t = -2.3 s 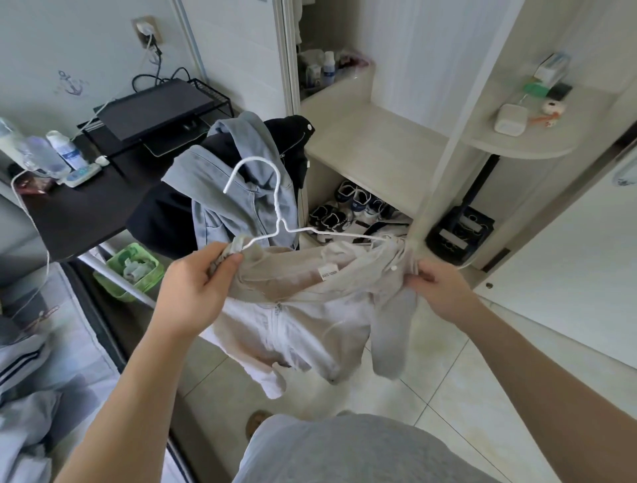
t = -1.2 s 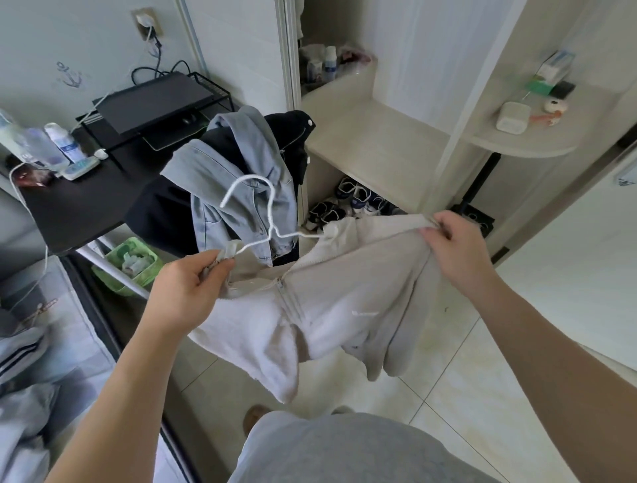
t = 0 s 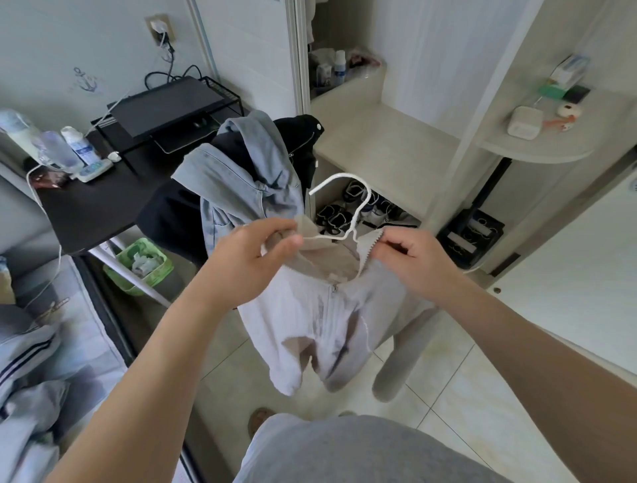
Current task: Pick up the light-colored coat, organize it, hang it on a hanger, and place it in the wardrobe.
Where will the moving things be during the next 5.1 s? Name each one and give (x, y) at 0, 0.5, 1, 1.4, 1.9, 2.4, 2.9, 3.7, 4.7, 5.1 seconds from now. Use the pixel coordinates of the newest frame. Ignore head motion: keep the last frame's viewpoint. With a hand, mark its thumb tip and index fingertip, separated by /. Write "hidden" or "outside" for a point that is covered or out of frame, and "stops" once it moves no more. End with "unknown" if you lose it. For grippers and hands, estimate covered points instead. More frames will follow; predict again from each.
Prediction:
light beige zip-up coat: (328, 309) (343, 313) (325, 296) (326, 299) (341, 289) (339, 295) (333, 292) (390, 244) outside outside
white wire hanger: (350, 232) (355, 234) (325, 213) (334, 209) (332, 193) (326, 199) (335, 196) (378, 68) outside outside
left hand: (296, 234)/(299, 225) (305, 246)/(313, 250) (277, 230)/(287, 236) (285, 219)/(291, 227) (284, 208)/(291, 216) (273, 220)/(271, 199) (263, 215)/(273, 197) (395, 212)/(374, 199) outside outside
right hand: (370, 243)/(380, 261) (364, 247)/(352, 236) (378, 218)/(373, 208) (395, 248)/(399, 251) (406, 238)/(409, 204) (406, 244)/(429, 268) (398, 255)/(411, 282) (413, 126)/(402, 151) outside outside

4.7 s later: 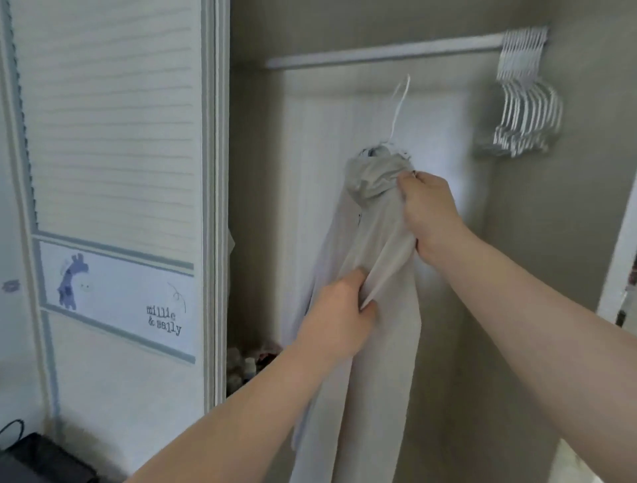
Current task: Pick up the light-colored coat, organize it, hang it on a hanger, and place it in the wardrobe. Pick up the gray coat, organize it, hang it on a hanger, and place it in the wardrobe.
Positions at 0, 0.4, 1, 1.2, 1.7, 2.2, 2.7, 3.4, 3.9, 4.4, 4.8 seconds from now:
light beige zip-up coat: (373, 319) (372, 199) (358, 180) (350, 189) (319, 191) (265, 189) (238, 194) (265, 214) hidden hidden hidden
white wire hanger: (390, 142) (389, 76) (375, 83) (369, 94) (337, 94) (258, 98) (223, 103) hidden hidden hidden hidden
left hand: (370, 300)/(369, 297) (351, 184)/(347, 185) (340, 159)/(341, 159) (331, 168)/(331, 168) (290, 163)/(290, 165) (246, 162)/(252, 161) (228, 164)/(223, 161) (193, 183)/(184, 147) unknown
right hand: (400, 176)/(392, 184) (395, 101)/(386, 107) (379, 100)/(377, 102) (371, 114)/(367, 120) (325, 111)/(330, 117) (259, 113)/(258, 119) (220, 119)/(219, 120) (226, 118)/(223, 83) unknown

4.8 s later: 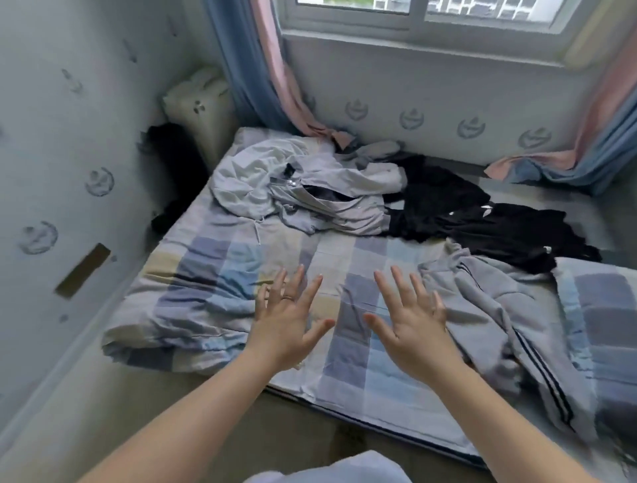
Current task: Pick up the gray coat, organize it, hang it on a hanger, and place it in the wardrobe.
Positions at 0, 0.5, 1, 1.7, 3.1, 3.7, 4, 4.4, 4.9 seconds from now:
gray coat with black lining: (338, 197) (338, 197) (338, 197) (329, 198) (280, 201) (270, 192) (250, 235) (248, 237) (236, 216)
left hand: (332, 316)/(318, 271) (265, 254)/(254, 233) (276, 241)/(274, 227) (293, 220)/(297, 210) (264, 222)/(259, 198) (257, 210)/(262, 220) (237, 183)/(244, 189) (232, 169)/(233, 179) (258, 192)/(254, 173)
right hand: (370, 310)/(380, 269) (309, 240)/(315, 219) (302, 232)/(307, 219) (316, 218)/(314, 212) (270, 179)/(262, 172) (268, 115)/(271, 105) (259, 176)/(279, 162) (267, 217)/(258, 216) (221, 131)/(220, 125)

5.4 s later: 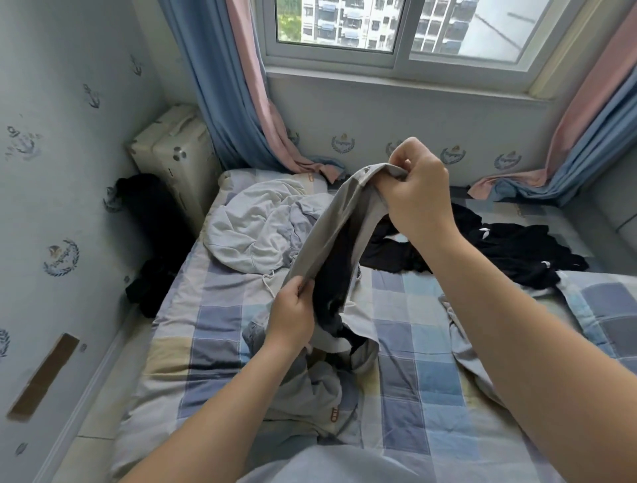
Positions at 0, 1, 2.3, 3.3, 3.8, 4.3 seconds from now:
gray coat with black lining: (328, 289) (313, 324) (325, 329) (320, 334) (349, 330) (317, 327)
left hand: (308, 279)/(312, 299) (290, 224)/(303, 228) (313, 245)/(307, 257) (275, 245)/(288, 245) (381, 324)/(362, 290) (313, 255)/(323, 266)
right hand: (380, 173)/(391, 176) (344, 287)/(343, 298) (369, 326)/(368, 334) (398, 334)/(398, 343) (369, 255)/(363, 249) (329, 343)/(337, 290)

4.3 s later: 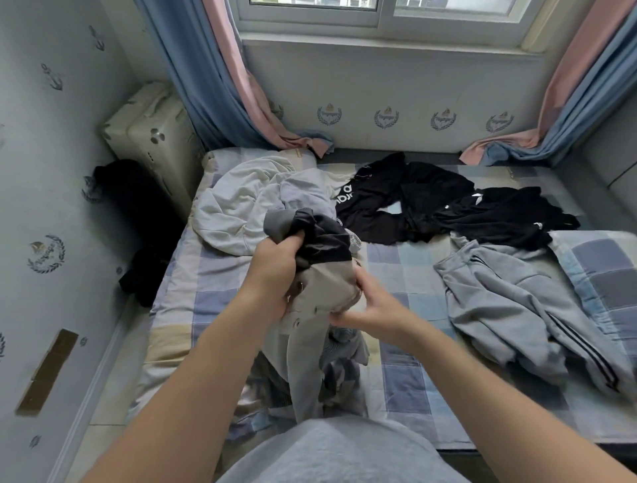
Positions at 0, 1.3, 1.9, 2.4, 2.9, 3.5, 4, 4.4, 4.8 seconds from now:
gray coat with black lining: (314, 304) (314, 321) (308, 324) (331, 294) (335, 281) (315, 345) (326, 321) (345, 315) (402, 366)
left hand: (304, 231)/(315, 242) (325, 258)/(337, 252) (315, 266)/(326, 257) (267, 292)/(265, 265) (332, 305)/(315, 283) (324, 263)/(324, 269) (283, 310)/(281, 305) (319, 247)/(319, 247) (493, 294)/(483, 298)
right hand: (326, 319)/(331, 266) (329, 253)/(324, 271) (324, 269)/(318, 276) (375, 210)/(359, 213) (385, 191)/(369, 191) (314, 311)/(313, 272) (361, 226)/(353, 223) (402, 272)/(393, 267) (431, 343)/(448, 314)

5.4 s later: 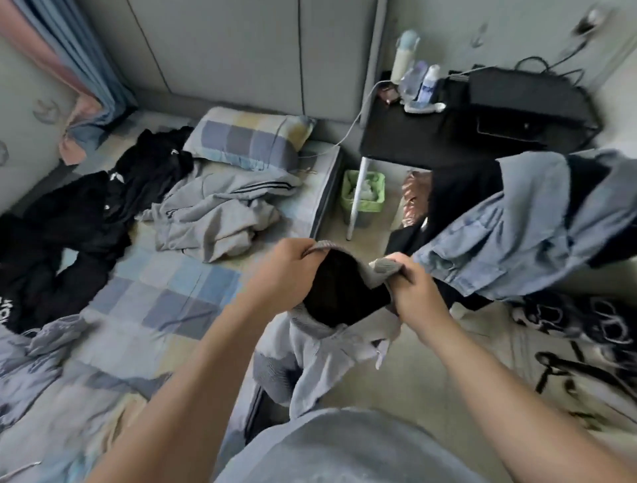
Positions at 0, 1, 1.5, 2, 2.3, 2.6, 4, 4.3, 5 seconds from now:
gray coat with black lining: (323, 334) outside outside outside hidden hidden hidden outside outside
left hand: (324, 246)/(309, 268) outside outside unknown
right hand: (382, 268)/(372, 277) outside outside unknown

